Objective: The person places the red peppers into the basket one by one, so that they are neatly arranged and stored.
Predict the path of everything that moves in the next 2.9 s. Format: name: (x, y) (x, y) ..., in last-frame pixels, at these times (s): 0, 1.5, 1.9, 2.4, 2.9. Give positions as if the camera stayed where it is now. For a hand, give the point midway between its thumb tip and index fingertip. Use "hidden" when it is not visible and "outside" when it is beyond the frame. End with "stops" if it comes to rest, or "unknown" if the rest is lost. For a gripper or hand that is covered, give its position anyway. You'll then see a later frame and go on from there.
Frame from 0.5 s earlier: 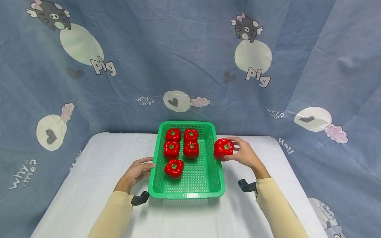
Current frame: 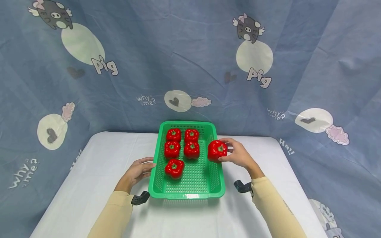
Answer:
red bell pepper: (217, 151) (197, 164) (197, 166) stops
right hand: (213, 149) (192, 162) stops

